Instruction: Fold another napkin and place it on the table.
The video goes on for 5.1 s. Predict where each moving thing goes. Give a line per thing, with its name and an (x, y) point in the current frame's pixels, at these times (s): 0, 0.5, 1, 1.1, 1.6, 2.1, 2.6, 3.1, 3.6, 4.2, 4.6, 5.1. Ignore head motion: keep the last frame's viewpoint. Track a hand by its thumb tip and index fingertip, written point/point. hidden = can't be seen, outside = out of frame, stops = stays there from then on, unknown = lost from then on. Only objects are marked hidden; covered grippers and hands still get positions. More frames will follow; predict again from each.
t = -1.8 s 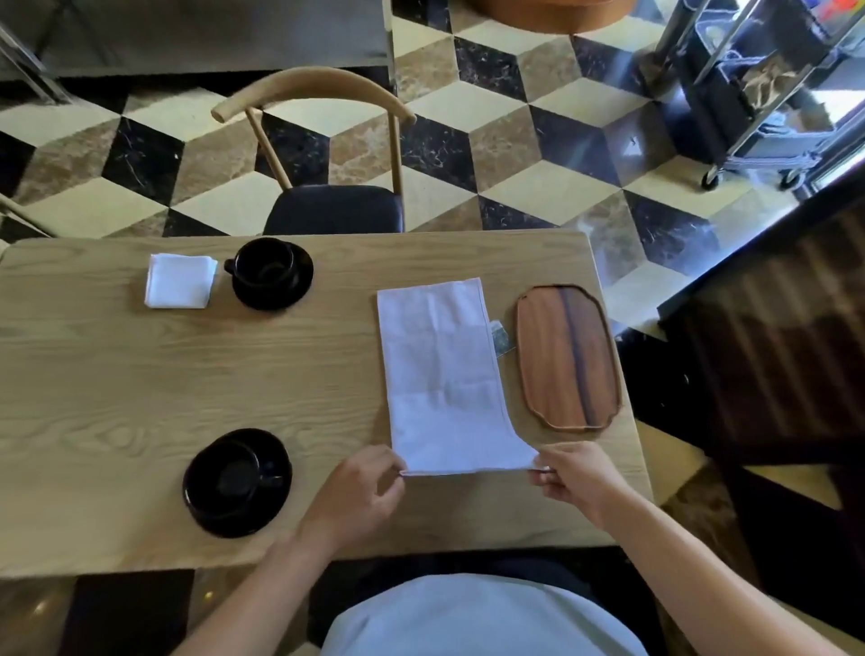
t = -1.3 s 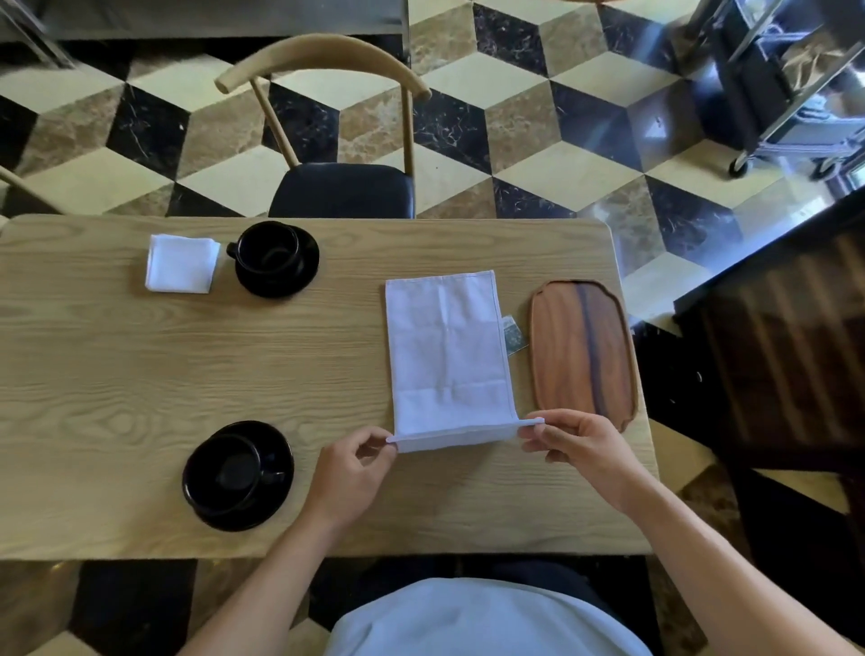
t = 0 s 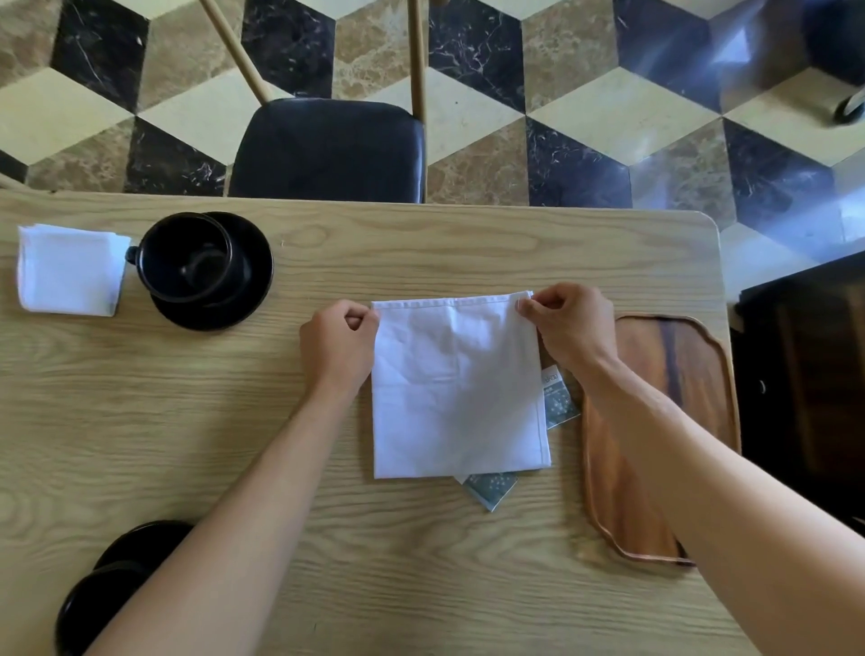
white cloth napkin: (458, 385) (457, 385) (455, 382) (454, 382) (454, 381) (455, 386) (455, 392) (463, 448) (460, 423) (458, 414) stops
left hand: (371, 308)/(373, 321) (430, 356)/(416, 315) (453, 386)/(418, 338) (447, 394)/(414, 343) (442, 433)/(407, 376) (396, 483)/(395, 484) (375, 474)/(377, 482) (372, 506)/(375, 488) (369, 393)/(375, 390) (366, 384)/(371, 373) (368, 379)/(362, 380) (453, 428)/(434, 379)
right hand: (522, 299)/(528, 312) (482, 324)/(491, 295) (472, 359)/(493, 307) (471, 369)/(491, 317) (468, 428)/(476, 374) (529, 477)/(515, 459) (541, 460)/(543, 458) (562, 479)/(554, 473) (551, 385)/(541, 386) (536, 370)/(531, 374) (541, 372)/(536, 370) (477, 422)/(481, 377)

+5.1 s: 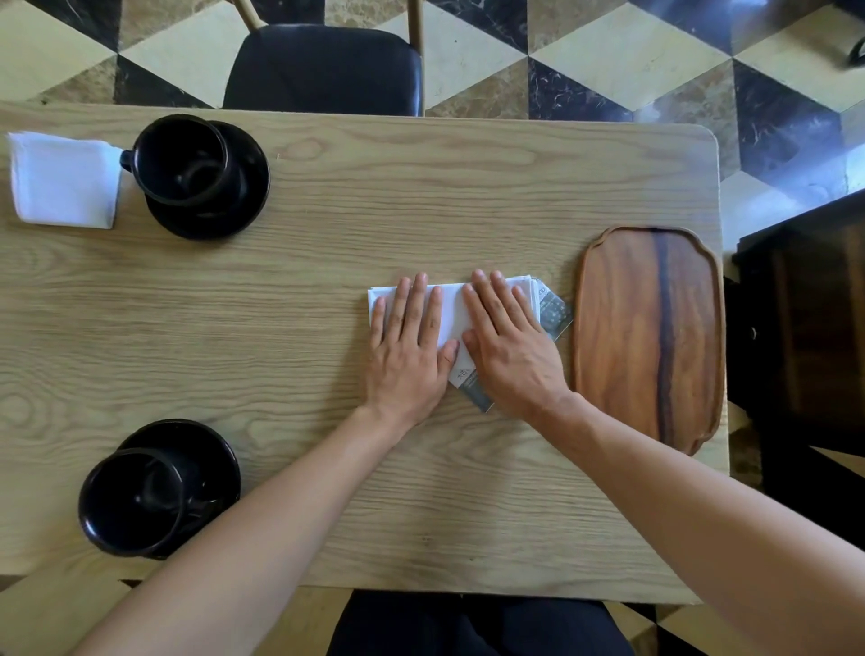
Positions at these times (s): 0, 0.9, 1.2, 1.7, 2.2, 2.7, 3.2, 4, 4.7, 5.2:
white cloth napkin: (453, 321) (477, 331) (464, 339) (452, 315) (403, 226) (430, 433) (437, 435) (445, 422) (447, 411) (447, 411)
left hand: (449, 337)/(431, 290) (472, 298)/(470, 262) (480, 294)/(475, 277) (445, 301)/(467, 261) (379, 239)/(369, 216) (369, 507)/(407, 476) (384, 506)/(411, 451) (410, 444)/(408, 453) (406, 389)/(401, 422) (414, 408)/(408, 377)
right hand: (472, 331)/(476, 288) (525, 349)/(547, 335) (523, 360)/(538, 357) (488, 323)/(498, 319) (445, 242)/(462, 232) (463, 507)/(459, 485) (488, 482)/(470, 459) (486, 433)/(494, 459) (491, 393)/(493, 427) (481, 403)/(486, 383)

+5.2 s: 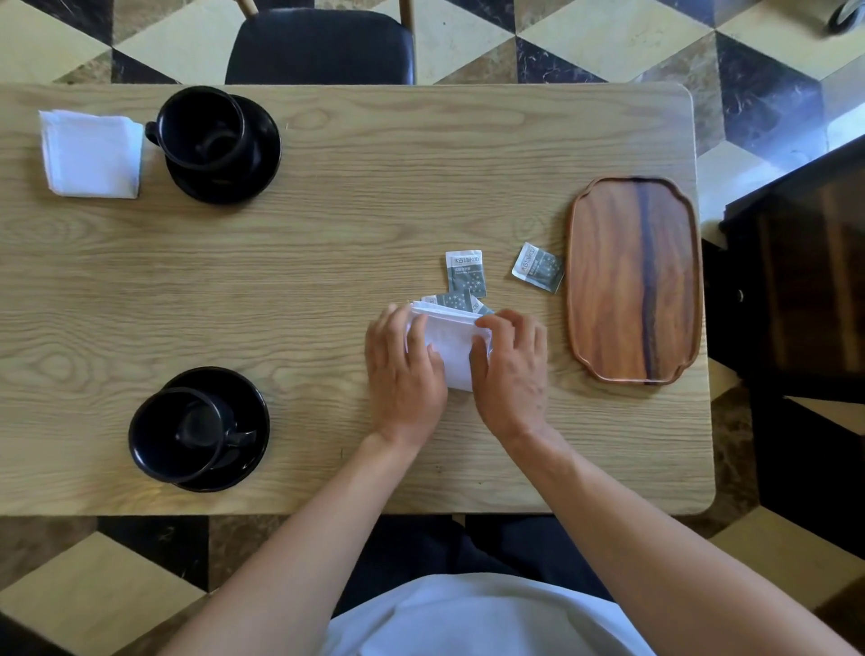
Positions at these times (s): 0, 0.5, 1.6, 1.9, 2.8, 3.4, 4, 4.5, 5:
white cloth napkin: (453, 348) (450, 344) (445, 345) (442, 353) (416, 310) (376, 174) (380, 179) (389, 306) (400, 431)
left hand: (423, 347)/(416, 318) (442, 357)/(432, 311) (403, 366)/(387, 353) (402, 374)/(386, 356) (383, 267)/(383, 289) (337, 124)/(334, 148) (340, 122)/(329, 150) (348, 262)/(339, 281) (358, 401)/(353, 412)
right hand: (483, 339)/(487, 322) (459, 360)/(472, 315) (483, 372)/(494, 359) (474, 362)/(469, 384) (439, 266)/(438, 297) (390, 130)/(401, 147) (398, 128)/(404, 142) (412, 270)/(416, 281) (414, 406)/(424, 402)

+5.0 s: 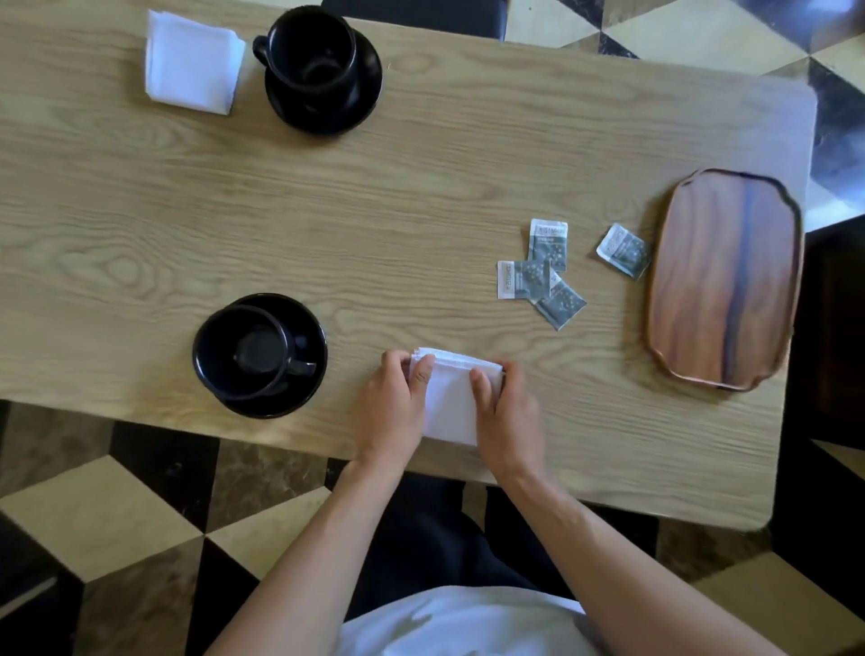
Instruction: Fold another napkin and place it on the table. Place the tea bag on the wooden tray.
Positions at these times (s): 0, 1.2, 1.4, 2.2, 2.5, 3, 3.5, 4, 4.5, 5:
green and white tea bag: (558, 302) (558, 302) (558, 302) (558, 302) (558, 302) (558, 302) (558, 302) (554, 303) (555, 299) (574, 288)
green and white tea bag: (522, 280) (522, 280) (522, 280) (522, 280) (522, 280) (522, 280) (522, 280) (518, 282) (521, 283) (598, 241)
left hand: (427, 353)/(413, 367) (466, 401)/(456, 343) (486, 363)/(470, 308) (802, 439)/(740, 388) (812, 435)/(738, 392) (716, 364)/(660, 354) (627, 356)/(581, 352) (570, 301)/(552, 316) (570, 299)/(543, 315) (586, 301)/(584, 298)
right hand: (480, 370)/(488, 369) (482, 417)/(491, 360) (513, 403)/(530, 344) (860, 479)/(864, 420) outside (848, 317)/(817, 293) (657, 276)/(635, 265) (538, 276)/(531, 255) (541, 264)/(534, 257) (618, 224)/(614, 227)

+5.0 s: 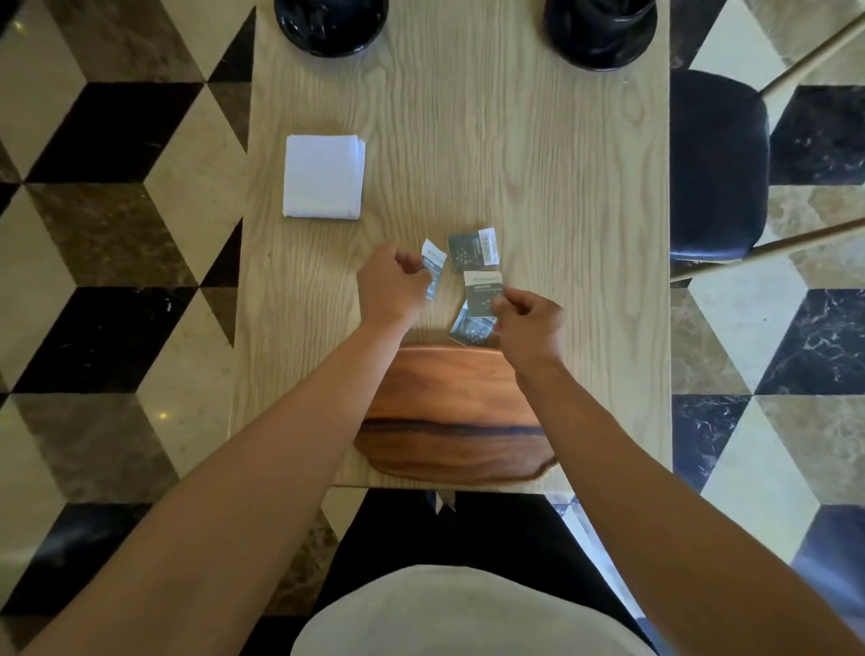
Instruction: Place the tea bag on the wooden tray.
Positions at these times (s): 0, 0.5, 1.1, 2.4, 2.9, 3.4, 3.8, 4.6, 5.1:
green and white tea bag: (431, 268) (418, 386) (415, 410) (408, 415) (408, 415) (408, 415) (408, 415) hidden hidden
green and white tea bag: (482, 292) (505, 376) (505, 406) (504, 417) (504, 417) (504, 417) (504, 417) hidden hidden
green and white tea bag: (474, 249) (474, 249) (474, 249) (474, 249) (482, 243) (446, 280) (411, 378) (408, 414) (416, 415)
green and white tea bag: (472, 326) (472, 326) (472, 326) (476, 321) (481, 313) (517, 298) (511, 398) (507, 417) (506, 415)
left hand: (419, 276)/(419, 269) (404, 394)/(399, 393) (405, 415)/(388, 413) (446, 274)/(444, 268) (471, 256)/(471, 231) (439, 272)/(434, 289) (399, 376)/(399, 373) (388, 407)/(384, 409) (412, 420)/(407, 397)
right hand: (497, 299)/(491, 292) (520, 395)/(518, 383) (516, 417)/(537, 397) (480, 336)/(497, 303) (486, 321)/(500, 296) (519, 298)/(530, 286) (521, 387)/(523, 383) (515, 404)/(527, 410) (503, 417)/(507, 396)

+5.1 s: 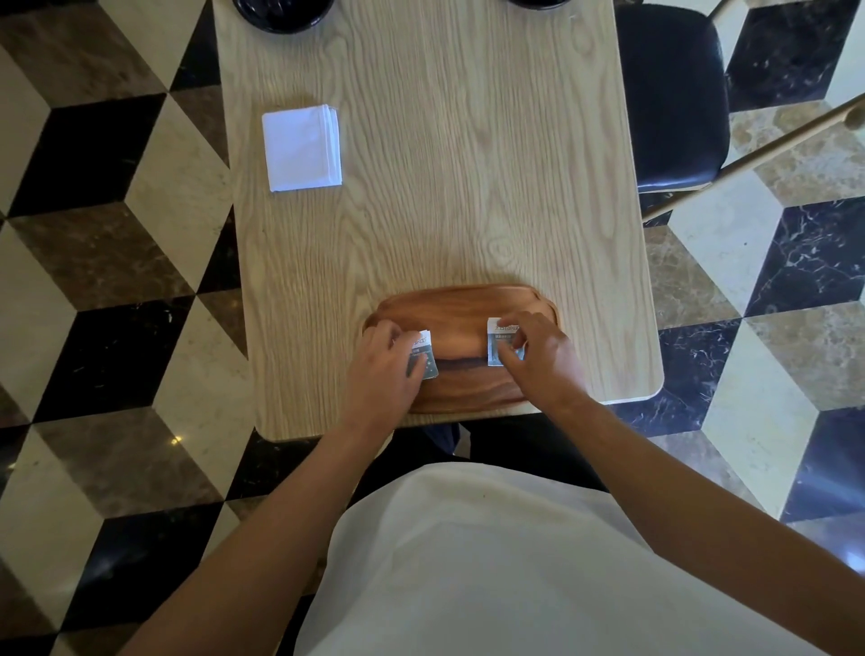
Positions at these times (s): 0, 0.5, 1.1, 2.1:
left hand: (419, 360)/(411, 341) (428, 367)/(420, 337) (431, 365)/(414, 331) (432, 336)/(397, 291)
right hand: (501, 345)/(503, 325) (501, 348)/(504, 322) (504, 345)/(506, 318) (490, 337)/(513, 289)

